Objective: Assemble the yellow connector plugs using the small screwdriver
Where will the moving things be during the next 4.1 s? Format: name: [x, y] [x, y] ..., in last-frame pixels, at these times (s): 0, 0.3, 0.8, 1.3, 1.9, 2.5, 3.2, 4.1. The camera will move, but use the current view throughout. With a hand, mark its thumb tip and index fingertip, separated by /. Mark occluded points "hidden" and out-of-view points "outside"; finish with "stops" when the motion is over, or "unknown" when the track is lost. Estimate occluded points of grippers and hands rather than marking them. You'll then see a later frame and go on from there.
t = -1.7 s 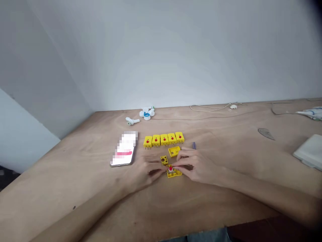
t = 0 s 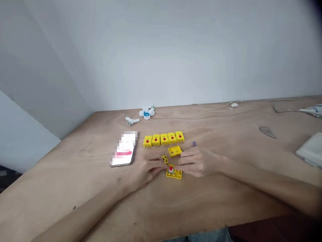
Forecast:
open yellow connector plug body: [174, 173] [174, 173] [175, 172] [173, 168] stops
small yellow cover plate with round hole: [165, 159] [165, 159] [165, 159] [163, 159] [169, 162] [170, 164] stops
left hand: [166, 167]/[169, 170] [166, 167]/[170, 170] [166, 165]/[170, 168] [160, 163]/[164, 157] [166, 167]/[169, 160] [168, 170]/[175, 162] [171, 169]/[172, 163] [168, 169]/[172, 161]

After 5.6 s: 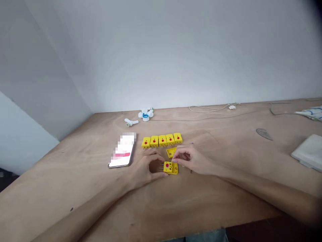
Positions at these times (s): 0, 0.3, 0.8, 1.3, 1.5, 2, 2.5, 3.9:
small purple-handled screwdriver: [192, 145] [192, 145] [192, 145] [192, 145] [192, 145] [192, 145] [192, 145] [196, 154]
left hand: [168, 175]/[167, 165] [167, 175]/[166, 165] [164, 175]/[166, 165] [164, 175]/[166, 165] [164, 175]/[166, 166] [166, 174]/[167, 165] [166, 175]/[166, 165] [169, 179]/[168, 174]
right hand: [172, 161]/[174, 164] [167, 163]/[170, 166] [181, 157]/[179, 158] [181, 161]/[180, 162] [180, 162]/[179, 163] [174, 169]/[176, 170] [171, 171]/[175, 170] [192, 148]/[201, 154]

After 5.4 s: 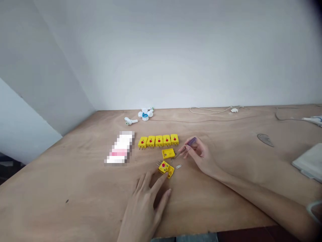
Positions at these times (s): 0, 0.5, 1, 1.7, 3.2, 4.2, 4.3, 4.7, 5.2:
small purple-handled screwdriver: [186, 147] [187, 145] [182, 148] [178, 148] [173, 148] [173, 148] [174, 148] [175, 147] [176, 146]
right hand: [186, 146]/[186, 147] [187, 144]/[186, 144] [184, 147]/[183, 147] [179, 149]/[175, 146] [166, 152]/[167, 146] [169, 151]/[170, 147] [167, 154]/[168, 145] [173, 148]/[172, 148] [174, 147]/[173, 147]

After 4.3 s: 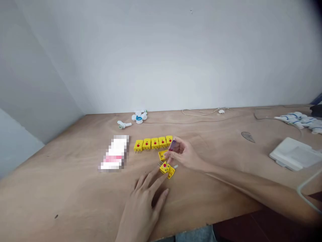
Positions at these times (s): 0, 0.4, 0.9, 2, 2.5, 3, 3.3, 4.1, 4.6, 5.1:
small purple-handled screwdriver: [171, 149] [171, 149] [173, 147] [174, 151] [171, 151] [174, 149] [174, 150] [172, 151] [174, 149] [177, 148]
right hand: [165, 155]/[165, 147] [170, 150]/[168, 150] [171, 149]/[170, 149] [169, 156]/[168, 149] [170, 155]/[165, 154] [172, 154]/[167, 149] [167, 157]/[165, 147] [171, 154]/[168, 151] [172, 151]/[168, 148] [175, 148]/[172, 146]

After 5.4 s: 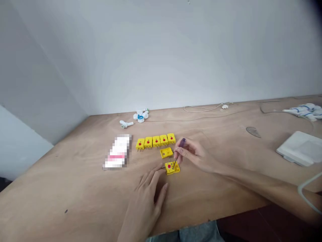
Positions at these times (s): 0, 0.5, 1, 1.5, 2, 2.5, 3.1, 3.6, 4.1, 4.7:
small purple-handled screwdriver: [180, 150] [181, 151] [175, 149] [176, 151] [177, 149] [178, 149] [180, 149] [175, 149] [185, 140] [187, 137]
left hand: [163, 183]/[168, 174] [164, 184]/[168, 172] [164, 184]/[169, 172] [164, 184]/[169, 172] [163, 184]/[169, 172] [164, 184]/[168, 172] [164, 185]/[169, 172] [164, 185]/[169, 172] [164, 184]/[169, 172] [166, 174]/[166, 166]
right hand: [178, 149]/[176, 153] [173, 158]/[177, 154] [170, 156]/[170, 149] [172, 156]/[173, 152] [175, 154]/[171, 153] [176, 154]/[174, 153] [174, 153]/[173, 148] [171, 155]/[170, 152] [183, 142]/[180, 143] [183, 135]/[182, 138]

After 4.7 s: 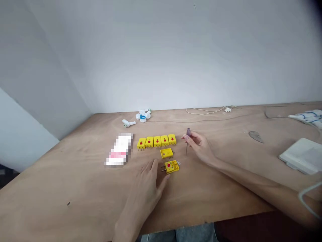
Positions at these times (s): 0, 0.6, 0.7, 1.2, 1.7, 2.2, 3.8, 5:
small purple-handled screwdriver: [188, 138] [181, 148] [181, 148] [181, 147] [179, 153] [179, 153] hidden [172, 156]
left hand: [165, 174]/[165, 166] [163, 174]/[164, 169] [163, 174]/[164, 170] [160, 176]/[164, 167] [162, 175]/[165, 169] [162, 174]/[165, 167] [151, 188]/[157, 177] [140, 184]/[147, 167]
right hand: [184, 136]/[182, 139] [182, 144]/[181, 147] [181, 145]/[180, 148] [183, 143]/[181, 146] [179, 150]/[177, 153] [178, 151]/[177, 154] unknown

